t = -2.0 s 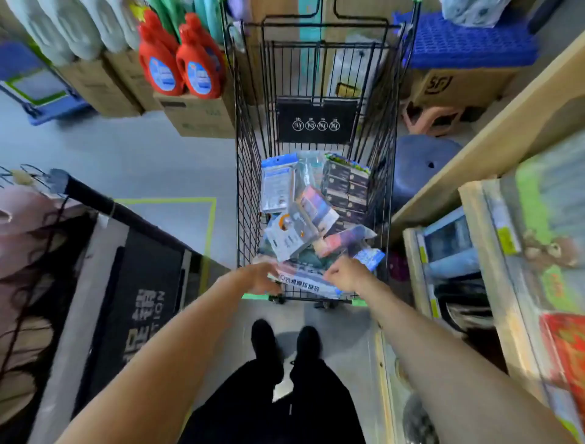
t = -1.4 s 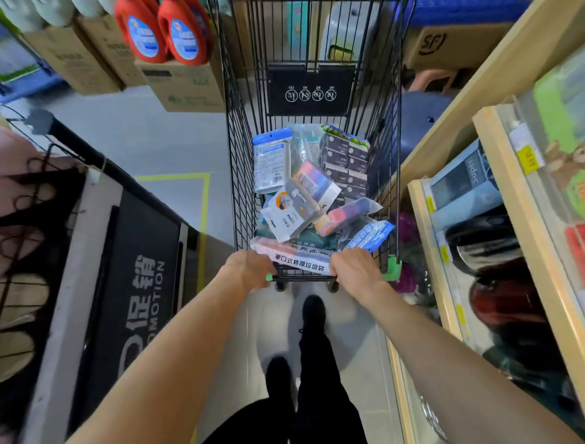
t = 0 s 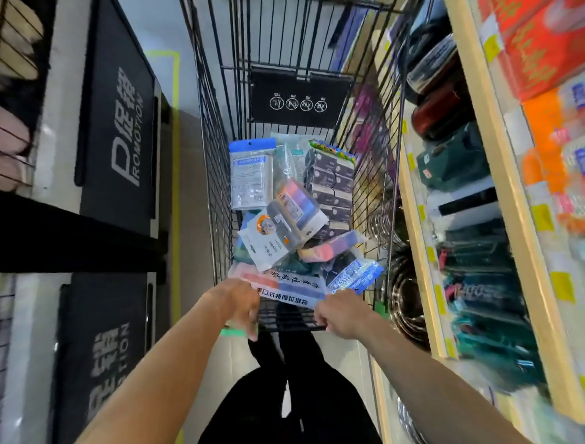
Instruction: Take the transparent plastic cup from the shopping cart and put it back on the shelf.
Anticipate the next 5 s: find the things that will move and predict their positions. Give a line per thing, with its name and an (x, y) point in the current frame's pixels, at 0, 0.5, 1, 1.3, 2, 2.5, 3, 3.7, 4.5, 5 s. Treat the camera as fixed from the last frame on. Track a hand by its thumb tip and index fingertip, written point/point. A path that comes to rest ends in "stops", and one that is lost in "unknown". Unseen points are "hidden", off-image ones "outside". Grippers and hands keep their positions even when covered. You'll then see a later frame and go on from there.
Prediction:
black wire shopping cart: (295, 169) (290, 214) (299, 219) stops
pack of transparent plastic cups: (290, 160) (290, 160) (290, 160) (290, 160) (290, 160) (293, 190) (302, 193) (319, 197) (329, 292) outside
pack of transparent plastic cups: hidden hidden hidden hidden hidden hidden hidden hidden (338, 234) (439, 313)
left hand: (258, 339)/(252, 321) (253, 419)/(241, 393) (285, 266)/(282, 269) (286, 212)/(286, 215) (279, 201)/(263, 193) (285, 206)/(259, 195) (313, 201)/(279, 192) (320, 190)/(288, 177) (342, 226)/(304, 199) (433, 351)/(506, 263)
right hand: (336, 317)/(325, 320) (329, 393)/(327, 392) (307, 270)/(309, 269) (299, 210)/(292, 208) (302, 207)/(303, 199) (309, 205)/(303, 201) (326, 195)/(317, 188) (345, 202)/(343, 195) (317, 253)/(339, 227) (426, 341)/(421, 325)

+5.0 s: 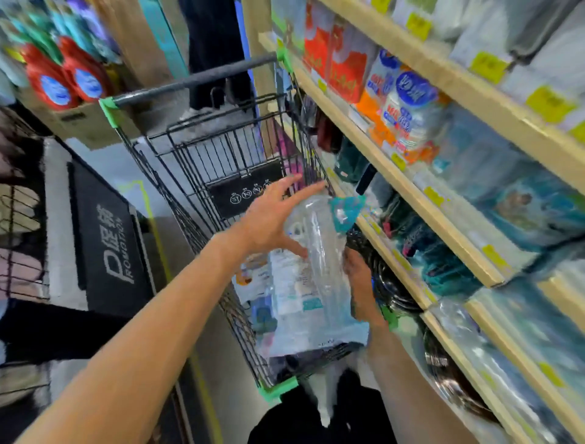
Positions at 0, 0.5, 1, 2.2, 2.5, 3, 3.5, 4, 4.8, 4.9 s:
pack of transparent plastic cups: (306, 279) (361, 293) (311, 205) (397, 226) (438, 170) (483, 167) (472, 158) (468, 152) (464, 142) (464, 142)
pack of transparent plastic cups: (336, 243) (359, 241) (410, 250) (407, 268) (416, 288) (408, 287) (424, 272) (436, 269) (501, 229) (510, 222)
left hand: (312, 254)/(321, 185) (332, 267)/(353, 239) (287, 223)/(289, 191) (379, 226)/(384, 209) (419, 180)/(412, 156) (476, 162)/(467, 151) (470, 152)/(451, 132) (436, 164)/(428, 138) (471, 210)/(480, 189) (480, 204)/(481, 184)
right hand: (339, 265)/(330, 256) (389, 258)/(393, 243) (447, 249)/(456, 241) (407, 272)/(410, 259) (436, 273)/(449, 277) (431, 282)/(444, 275) (444, 269)/(453, 263) (456, 270)/(466, 268) (549, 231)/(559, 230) (565, 226)/(571, 230)

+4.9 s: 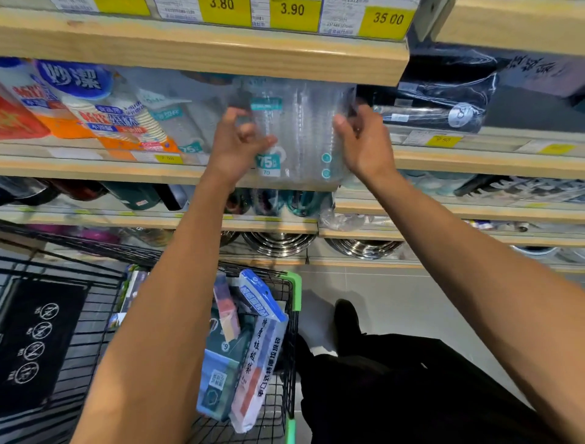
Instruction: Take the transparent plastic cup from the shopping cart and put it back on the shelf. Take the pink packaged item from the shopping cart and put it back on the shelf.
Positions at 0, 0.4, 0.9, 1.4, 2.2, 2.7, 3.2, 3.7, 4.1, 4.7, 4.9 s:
black wire shopping cart: (119, 352) (119, 352) (119, 352) (119, 352) (162, 356) (250, 382) (352, 418) outside stops
pack of transparent plastic cups: (300, 128) (304, 121) (306, 117) (289, 128) stops
pink and white pack of garbage bags: (259, 371) (259, 371) (259, 371) (259, 371) (259, 371) (259, 371) (259, 371) (259, 371) (259, 371) (432, 408) (428, 405)
left hand: (271, 144)/(254, 127) (276, 121)/(248, 120) (271, 138)/(258, 137) (236, 216)/(237, 215) outside outside outside outside (388, 443)/outside (446, 439)/outside outside
right hand: (339, 114)/(342, 110) (340, 144)/(348, 121) (330, 164)/(326, 128) (258, 220)/(257, 214) (278, 281)/(280, 276) (357, 308)/(361, 304) (432, 321)/(428, 315) (461, 342)/(458, 352) (419, 380)/(408, 380) (468, 416)/(450, 407) (465, 392)/(441, 398)

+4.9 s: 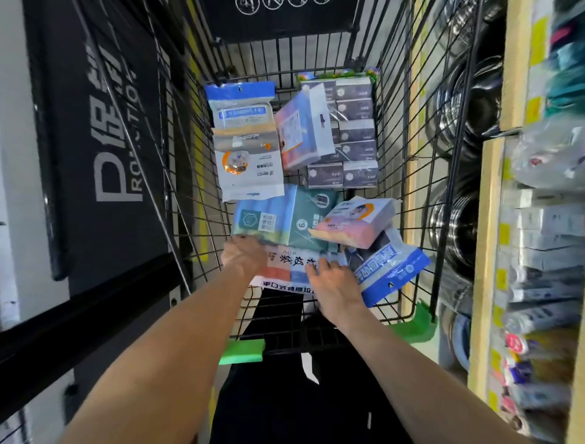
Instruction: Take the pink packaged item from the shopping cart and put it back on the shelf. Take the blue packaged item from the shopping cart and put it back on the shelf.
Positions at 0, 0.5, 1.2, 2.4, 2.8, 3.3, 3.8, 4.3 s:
pink and white pack of garbage bags: (288, 268) (279, 256) (308, 272) outside outside outside outside hidden
left hand: (252, 257)/(250, 248) (312, 245)/(296, 244) (356, 248)/(353, 260) outside outside outside outside outside
right hand: (326, 294)/(315, 266) (318, 272)/(309, 258) (420, 273)/(375, 272) outside outside outside outside outside

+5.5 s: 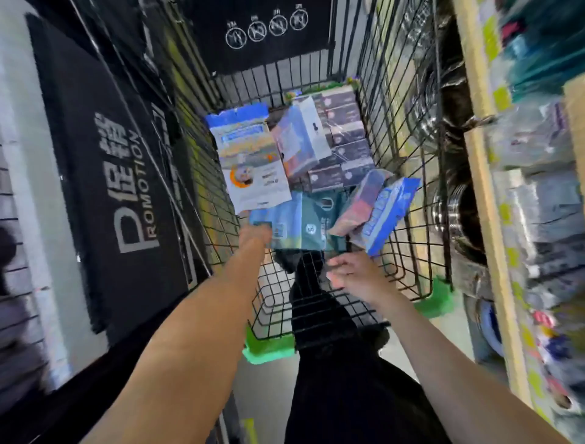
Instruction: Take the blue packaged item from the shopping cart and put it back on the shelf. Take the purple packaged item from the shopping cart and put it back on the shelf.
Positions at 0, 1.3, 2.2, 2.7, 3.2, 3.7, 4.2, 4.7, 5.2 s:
blue and teal pack of garbage bags: (297, 220) (393, 145) outside outside outside stops
purple multipack of rolls: (336, 137) (336, 137) (336, 137) (336, 137) (336, 137) (336, 137) (336, 137) (354, 119) (379, 107)
left hand: (270, 229)/(265, 231) (335, 138)/(340, 125) outside outside outside (307, 152)/(312, 158) (343, 153)/(327, 150) (343, 143)/(341, 151) (355, 134)/(353, 136)
right hand: (328, 277)/(328, 268) (437, 207)/(452, 192) outside outside outside (411, 195)/(406, 197) (382, 172)/(378, 168) (383, 183)/(380, 180) (394, 142)/(382, 164)

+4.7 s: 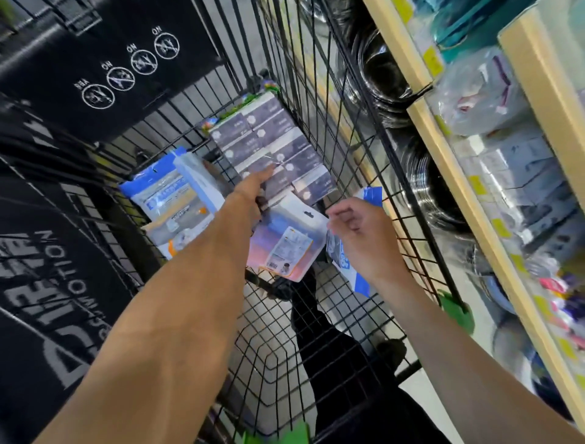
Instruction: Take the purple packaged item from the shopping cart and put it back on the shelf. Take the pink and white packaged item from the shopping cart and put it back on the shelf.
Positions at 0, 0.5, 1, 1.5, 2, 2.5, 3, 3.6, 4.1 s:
purple multipack of rolls: (272, 151) (273, 151) (314, 152) outside hidden hidden hidden hidden hidden
left hand: (276, 172)/(276, 184) (272, 182)/(274, 179) (343, 323)/(329, 367) unknown
right hand: (331, 219)/(326, 216) (319, 185)/(320, 203) (549, 249)/outside outside unknown

